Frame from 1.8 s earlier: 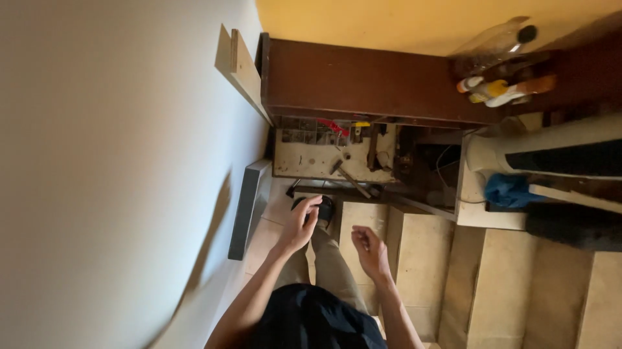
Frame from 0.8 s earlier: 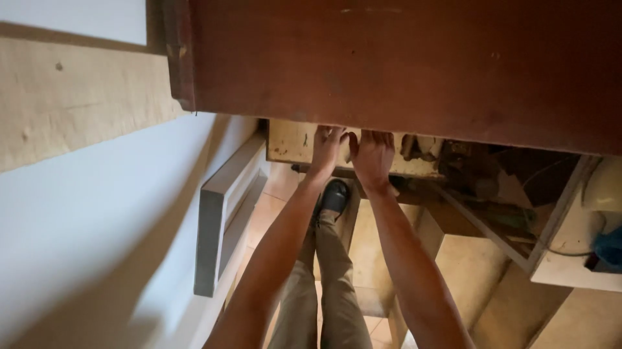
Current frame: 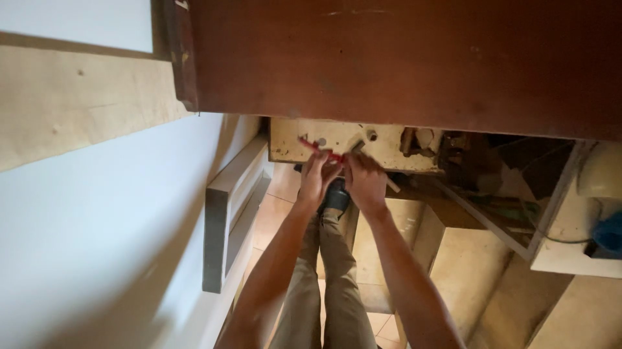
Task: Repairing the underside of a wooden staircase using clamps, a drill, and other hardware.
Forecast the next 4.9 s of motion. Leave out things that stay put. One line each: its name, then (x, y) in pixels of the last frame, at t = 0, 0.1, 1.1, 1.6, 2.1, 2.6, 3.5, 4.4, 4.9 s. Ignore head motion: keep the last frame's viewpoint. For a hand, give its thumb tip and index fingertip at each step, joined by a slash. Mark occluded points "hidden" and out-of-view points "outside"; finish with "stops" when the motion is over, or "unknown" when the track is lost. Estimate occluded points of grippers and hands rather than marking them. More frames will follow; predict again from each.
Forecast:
red corner clamp: (327, 153) (324, 176) outside outside outside outside outside outside outside
left hand: (323, 155)/(330, 152) (315, 175)/(325, 169) outside outside outside outside outside outside outside
right hand: (350, 161)/(348, 159) (345, 187)/(346, 178) outside outside outside outside outside outside outside

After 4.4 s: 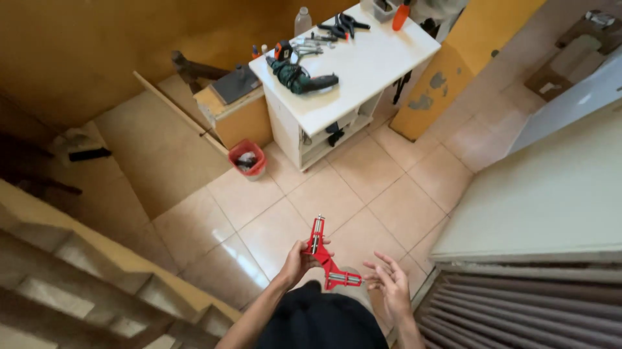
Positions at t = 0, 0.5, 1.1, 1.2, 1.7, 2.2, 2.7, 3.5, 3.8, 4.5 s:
red corner clamp: (326, 261) (333, 172) (363, 89) (369, 79) (379, 31) outside outside outside outside outside
left hand: (304, 245)/(326, 243) (314, 168)/(334, 167) (341, 93)/(358, 90) (347, 83)/(364, 80) (357, 39)/(373, 37) (355, 0)/(369, 0) outside (339, 5)/(337, 7) outside (349, 6)/(346, 1)
right hand: (379, 268)/(377, 255) (379, 203)/(374, 195) (408, 100)/(398, 102) (421, 75)/(407, 79) (419, 44)/(408, 50) (401, 1)/outside outside/(363, 2) (353, 20)/(353, 23) (355, 17)/(353, 19) (355, 18)/(359, 20)

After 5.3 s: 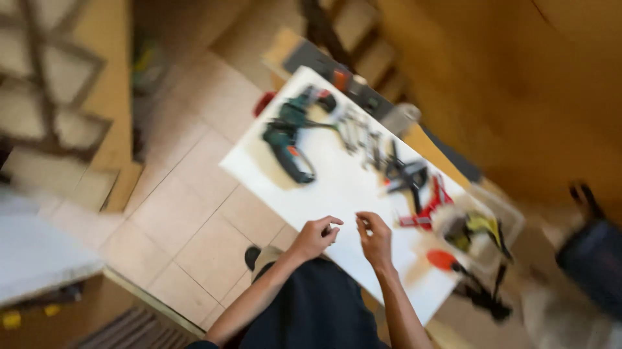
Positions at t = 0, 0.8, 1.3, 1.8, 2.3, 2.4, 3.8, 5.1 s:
left hand: (338, 231)/(341, 225) outside outside outside outside outside outside outside
right hand: (358, 218)/(357, 214) (166, 336)/(170, 328) outside/(108, 347) (19, 290)/(26, 286) outside outside outside outside

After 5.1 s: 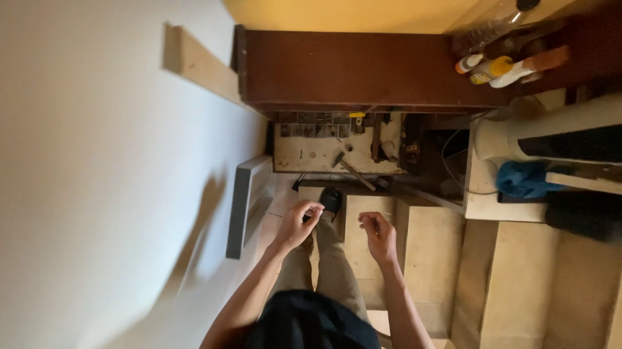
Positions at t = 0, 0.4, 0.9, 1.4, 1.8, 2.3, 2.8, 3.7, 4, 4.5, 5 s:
clear drill bit case with yellow cap and red label: (357, 117) (357, 117) (358, 119) (360, 120) (353, 153) (339, 215) (355, 300) outside outside outside outside
left hand: (321, 210)/(322, 206) (340, 144)/(337, 139) (356, 106)/(346, 94) (356, 108)/(354, 105) (349, 137)/(350, 138) (336, 201)/(334, 205) (369, 328)/(369, 323) outside outside outside outside
right hand: (366, 218)/(362, 216) (366, 154)/(362, 153) (360, 103)/(368, 90) (366, 109)/(367, 105) (362, 138)/(362, 136) (355, 222)/(348, 221) outside/(375, 341) outside outside outside outside

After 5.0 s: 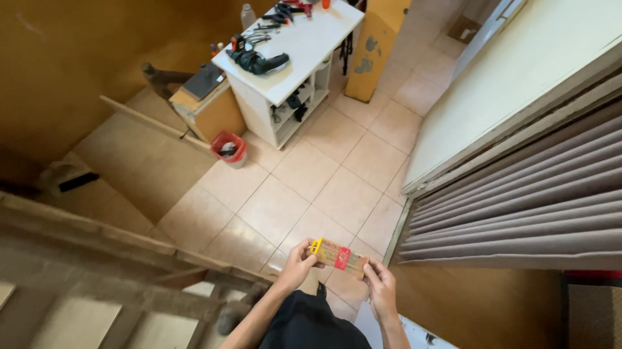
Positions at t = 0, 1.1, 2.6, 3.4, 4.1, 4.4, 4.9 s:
clear drill bit case with yellow cap and red label: (339, 257) (346, 99) outside (270, 1) (260, 11) stops
left hand: (316, 254)/(324, 248) (331, 49)/(333, 46) outside outside outside outside outside
right hand: (368, 266)/(362, 258) (369, 58)/(366, 58) outside outside outside outside outside

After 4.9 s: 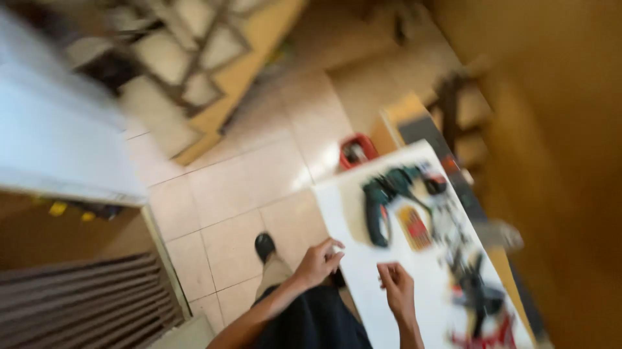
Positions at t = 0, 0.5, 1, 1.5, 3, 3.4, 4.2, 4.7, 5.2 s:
left hand: (342, 254)/(342, 246) (221, 278)/(220, 266) (133, 284)/(133, 272) (93, 220)/(94, 213) outside outside outside outside outside
right hand: (381, 267)/(379, 269) (275, 251)/(273, 246) (191, 253)/(191, 251) (143, 186)/(144, 188) (1, 55)/(7, 60) outside outside outside outside

